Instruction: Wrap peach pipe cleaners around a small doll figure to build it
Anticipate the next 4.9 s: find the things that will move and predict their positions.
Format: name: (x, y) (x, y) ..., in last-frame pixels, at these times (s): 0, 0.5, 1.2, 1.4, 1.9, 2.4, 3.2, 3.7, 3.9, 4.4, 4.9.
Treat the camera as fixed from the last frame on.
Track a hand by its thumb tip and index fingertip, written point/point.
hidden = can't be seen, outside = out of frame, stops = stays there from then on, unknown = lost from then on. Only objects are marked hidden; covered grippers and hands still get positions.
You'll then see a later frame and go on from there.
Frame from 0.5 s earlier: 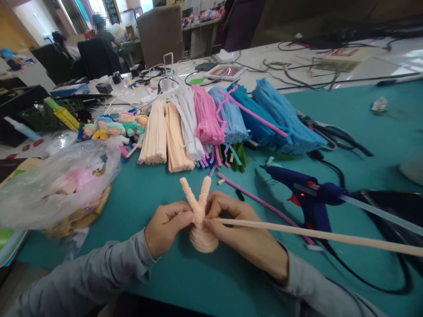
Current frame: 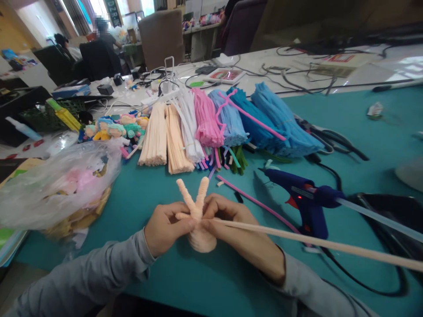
peach pipe cleaner doll: (199, 220) (200, 224) (199, 224) (200, 229) (201, 240) (189, 218) (188, 220) (190, 212) (190, 210) (188, 213) (190, 195)
long peach pipe cleaner: (311, 240) (327, 206) (333, 208) (338, 208) (301, 212) (292, 209) (311, 249) (308, 248) (305, 249) (303, 250) (312, 254)
left hand: (200, 219)/(203, 220) (201, 222)/(203, 219) (196, 222)/(205, 221) (195, 227)/(207, 221) (193, 239)/(202, 230) (184, 214)/(192, 206) (189, 219)/(192, 218) (185, 222)/(196, 211) (189, 218)/(193, 205) (190, 211)/(183, 207) (187, 208)/(185, 187)
right hand: (202, 218)/(211, 224) (200, 218)/(207, 222) (202, 218)/(208, 225) (207, 222)/(213, 229) (205, 232)/(203, 233) (205, 208)/(198, 227) (190, 219)/(198, 227) (193, 212)/(202, 227) (193, 211)/(204, 228) (189, 216)/(194, 225) (194, 210)/(200, 217)

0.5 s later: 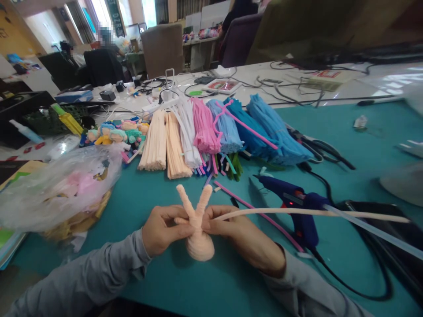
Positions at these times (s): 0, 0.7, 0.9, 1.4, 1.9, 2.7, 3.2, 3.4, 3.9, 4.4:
peach pipe cleaner doll: (197, 228) (195, 227) (197, 232) (198, 243) (186, 221) (185, 223) (187, 216) (187, 214) (185, 217) (188, 199)
long peach pipe cleaner: (311, 211) (315, 212) (319, 213) (288, 216) (280, 213) (298, 251) (295, 250) (293, 251) (291, 252) (298, 256)
left hand: (197, 226)/(200, 223) (193, 225)/(202, 224) (192, 231)/(203, 225) (190, 241)/(199, 233) (182, 218)/(189, 210) (186, 223)/(189, 222) (183, 226)/(193, 215) (186, 222)/(191, 209) (187, 215)/(180, 211) (185, 212)/(183, 192)
right hand: (197, 222)/(204, 226) (199, 221)/(204, 228) (203, 225)/(209, 232) (202, 235)/(199, 237) (201, 212)/(195, 231) (188, 222)/(194, 231) (190, 216)/(199, 231) (190, 215)/(201, 232) (186, 220)/(191, 229) (191, 214)/(197, 221)

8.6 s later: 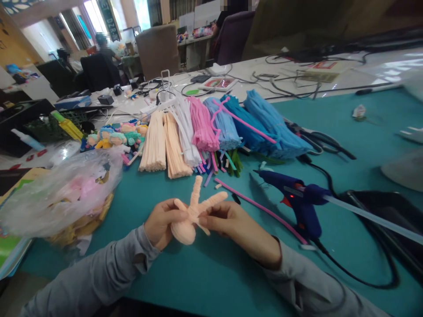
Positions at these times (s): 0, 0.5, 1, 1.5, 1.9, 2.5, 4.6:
dark blue hot glue gun: (299, 195) (299, 195) (299, 195) (299, 195) (299, 195) (299, 195) (329, 208)
right hand: (196, 217)/(202, 226) (195, 221)/(201, 226) (198, 216)/(201, 217) (199, 221)/(201, 222) (202, 215)/(202, 215) (203, 207)/(205, 214) (285, 201)/(279, 195)

